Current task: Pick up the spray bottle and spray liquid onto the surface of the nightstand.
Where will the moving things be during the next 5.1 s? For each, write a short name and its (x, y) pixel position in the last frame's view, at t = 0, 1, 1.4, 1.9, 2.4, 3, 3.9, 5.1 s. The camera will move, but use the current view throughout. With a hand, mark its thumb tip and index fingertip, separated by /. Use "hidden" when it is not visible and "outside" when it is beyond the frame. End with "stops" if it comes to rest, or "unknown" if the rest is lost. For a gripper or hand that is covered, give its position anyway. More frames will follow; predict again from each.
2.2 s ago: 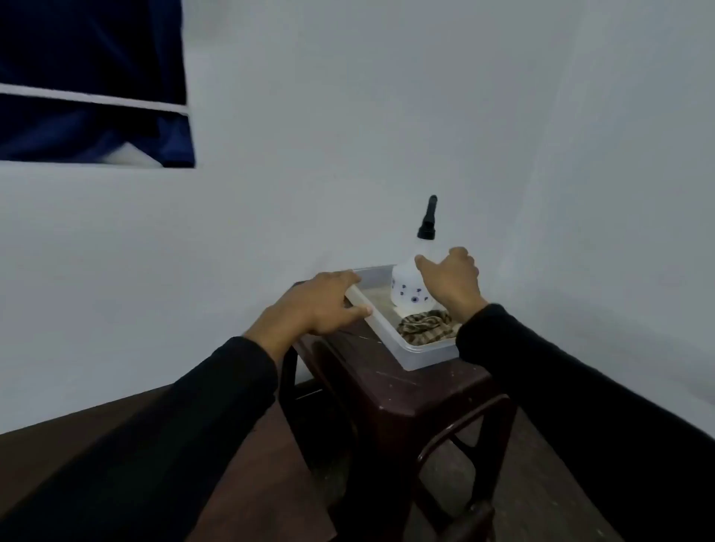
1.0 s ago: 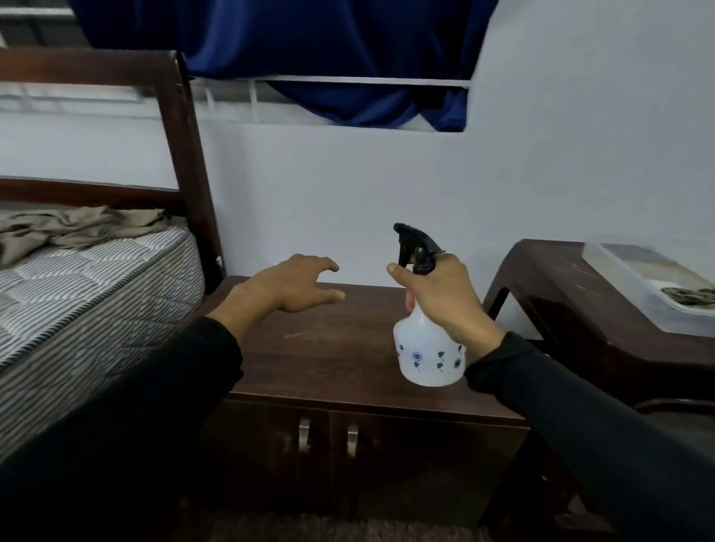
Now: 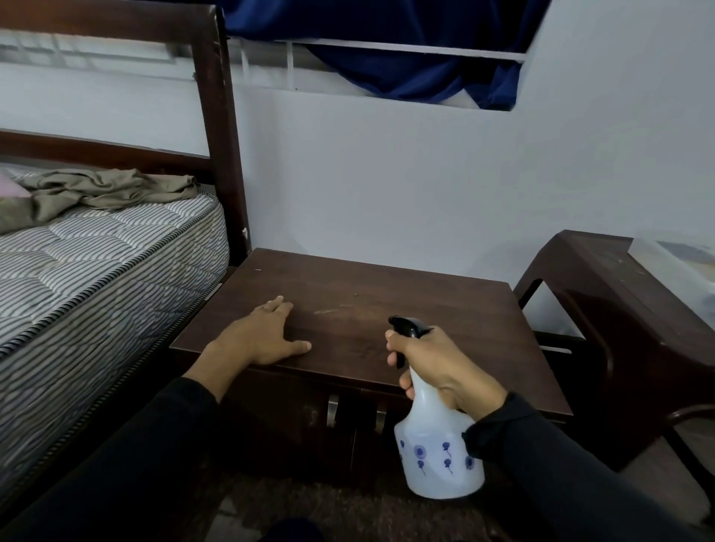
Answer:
white spray bottle with black trigger: (433, 436) (510, 477) (560, 509) (436, 470) (332, 444) (374, 488) outside outside
left hand: (308, 343)/(289, 298) (425, 363)/(393, 295) (467, 380)/(431, 299) (290, 345)/(253, 305) (240, 343)/(214, 309) (290, 364)/(293, 335) (334, 482)/(332, 418) (219, 452)/(221, 393)
right hand: (386, 333)/(386, 340) (484, 347)/(481, 373) (533, 364)/(533, 397) (376, 343)/(381, 376) (280, 334)/(293, 368) (344, 369)/(348, 413) (390, 502)/outside (303, 486)/(306, 528)

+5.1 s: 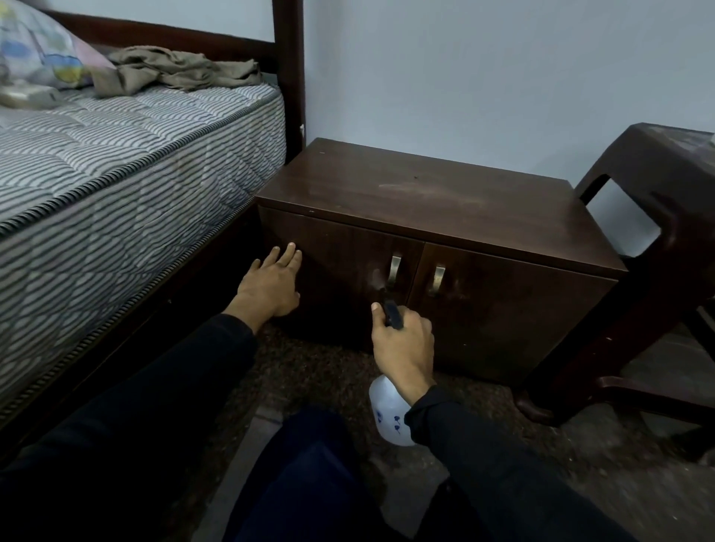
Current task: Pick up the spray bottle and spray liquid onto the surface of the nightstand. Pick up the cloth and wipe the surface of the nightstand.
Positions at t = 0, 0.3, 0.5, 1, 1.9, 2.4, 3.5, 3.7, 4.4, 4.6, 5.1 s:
white spray bottle with black trigger: (389, 400) (395, 402) (398, 392) (595, 272) outside outside stops
brown checkered cloth: outside outside outside outside outside outside (526, 162) (518, 168) (551, 171) (520, 174) (417, 159)
left hand: (296, 291)/(297, 246) (303, 289)/(297, 239) (318, 287)/(310, 234) (564, 176)/(554, 133) outside outside (492, 146)/(488, 137) (483, 168)/(481, 157) (451, 163)/(451, 152) (424, 168)/(420, 157) (347, 164)/(347, 154)
right hand: (377, 303)/(379, 332) (380, 303)/(382, 333) (389, 294)/(393, 326) (660, 117)/(633, 170) outside outside (532, 149)/(539, 148) (518, 168)/(515, 162) (532, 171)/(548, 162) (521, 177)/(523, 161) (424, 172)/(418, 149)

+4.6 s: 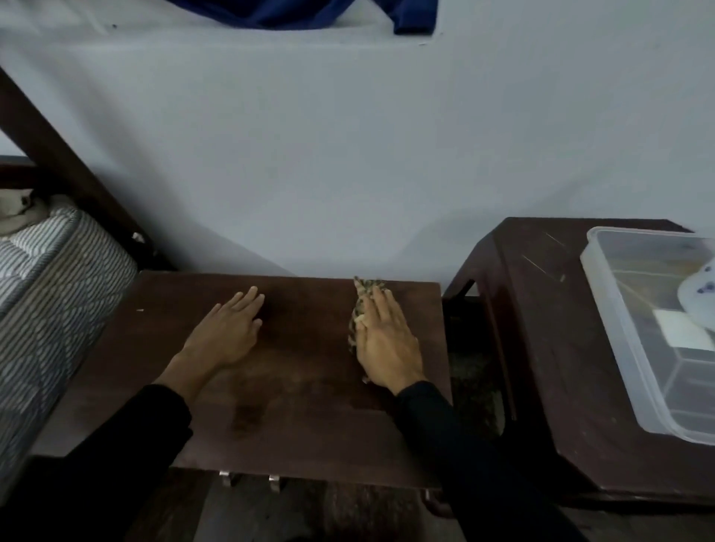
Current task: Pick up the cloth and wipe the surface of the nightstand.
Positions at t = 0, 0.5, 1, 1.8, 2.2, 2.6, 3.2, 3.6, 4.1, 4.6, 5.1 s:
brown checkered cloth: (365, 318) (230, 338) (253, 306) (158, 285) (298, 290) (377, 298) (347, 326) (356, 298) (228, 322) (142, 309) (72, 372)
left hand: (257, 321)/(258, 293) (157, 344)/(164, 315) (117, 354)/(123, 324) (87, 379)/(70, 342) (147, 346)/(146, 310) (239, 322)/(242, 285) (299, 332)/(304, 302) (271, 326)/(277, 299) (146, 357)/(145, 328) (55, 408)/(69, 368) (14, 451)/(32, 413)
right hand: (369, 318)/(376, 285) (246, 347)/(237, 312) (247, 312)/(272, 284) (154, 297)/(172, 267) (286, 293)/(308, 269) (365, 307)/(383, 272) (352, 354)/(361, 314) (340, 323)/(354, 284) (232, 353)/(236, 311) (143, 334)/(148, 295) (76, 399)/(85, 349)

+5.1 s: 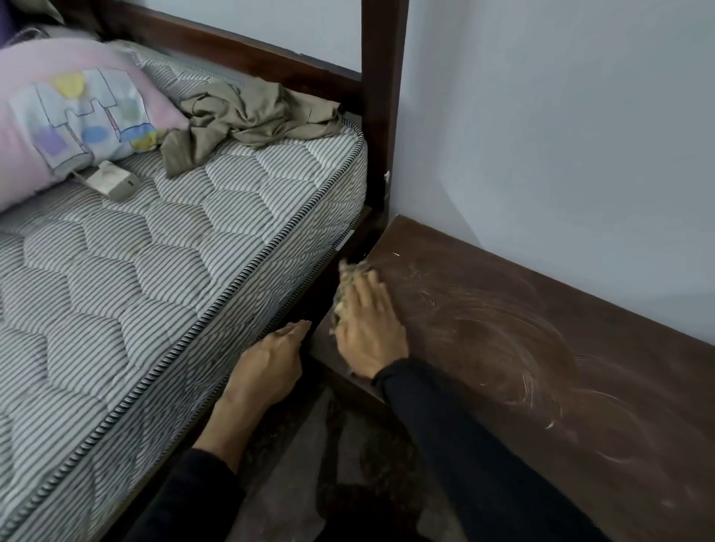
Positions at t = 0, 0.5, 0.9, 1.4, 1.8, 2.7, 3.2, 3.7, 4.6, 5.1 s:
brown checkered cloth: (347, 293) (355, 301) (574, 367) outside outside (603, 358) (458, 334) (436, 296) (472, 280) (544, 304)
left hand: (297, 342)/(307, 313) (314, 339)/(314, 307) (450, 340)/(458, 309) (622, 408)/(645, 375) (629, 403)/(649, 371) (488, 340)/(501, 309) (391, 321)/(398, 293) (347, 326)/(347, 295) (372, 309)/(370, 275) (387, 315)/(388, 284)
right hand: (346, 319)/(357, 275) (361, 328)/(374, 291) (583, 396)/(604, 362) outside (712, 535)/outside (559, 393)/(594, 353) (451, 368)/(469, 321) (419, 319)/(454, 278) (466, 286)/(472, 259) (557, 324)/(560, 293)

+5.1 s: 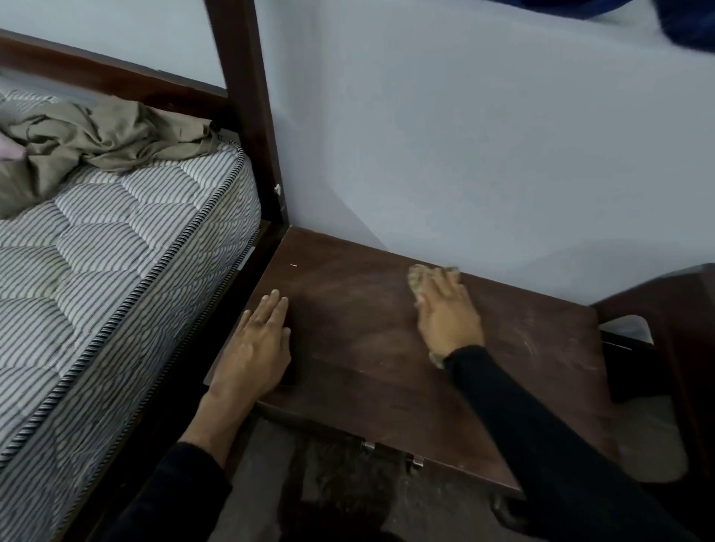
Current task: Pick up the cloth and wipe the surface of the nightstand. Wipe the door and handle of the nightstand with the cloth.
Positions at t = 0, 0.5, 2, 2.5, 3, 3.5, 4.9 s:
brown checkered cloth: (430, 288) (474, 359) (505, 376) (372, 331) (241, 354) (216, 351) (506, 507)
left hand: (288, 327)/(286, 296) (432, 325)/(440, 293) (376, 395)/(380, 363) (271, 374)/(262, 341) (213, 405)/(193, 376) (173, 398)/(169, 367) (372, 498)/(384, 458)
right hand: (442, 304)/(441, 276) (481, 382)/(472, 345) (477, 412)/(481, 366) (377, 358)/(363, 316) (265, 354)/(239, 335) (222, 376)/(205, 356) (514, 533)/(525, 499)

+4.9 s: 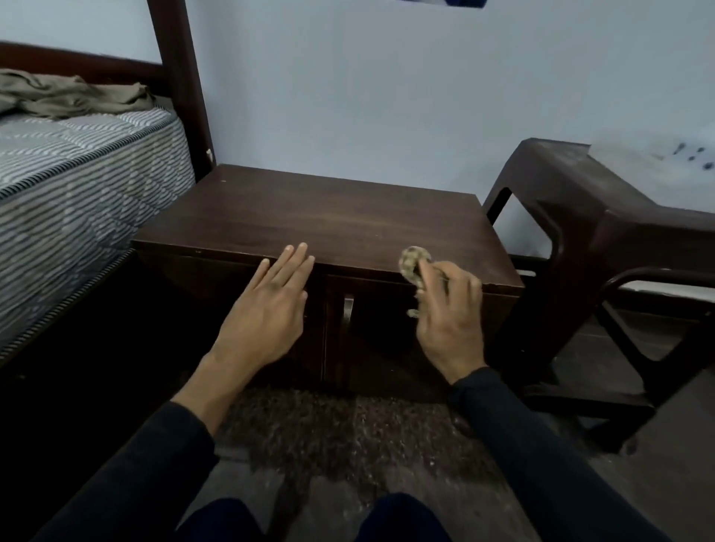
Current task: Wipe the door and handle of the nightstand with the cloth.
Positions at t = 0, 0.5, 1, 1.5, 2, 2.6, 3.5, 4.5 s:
brown checkered cloth: (417, 270) (349, 315) (376, 304) (369, 329) (368, 306) (336, 321) (332, 316) (292, 288)
left hand: (301, 290)/(307, 253) (279, 313)/(281, 275) (289, 318)/(288, 279) (298, 323)/(293, 283) (288, 319)/(289, 282) (268, 326)/(267, 289) (282, 329)/(279, 293) (233, 327)/(234, 287)
right hand: (427, 287)/(429, 259) (353, 343)/(334, 325) (380, 316)/(367, 299) (374, 330)/(360, 321) (387, 295)/(379, 284) (334, 337)/(331, 327) (342, 325)/(329, 311) (301, 309)/(284, 288)

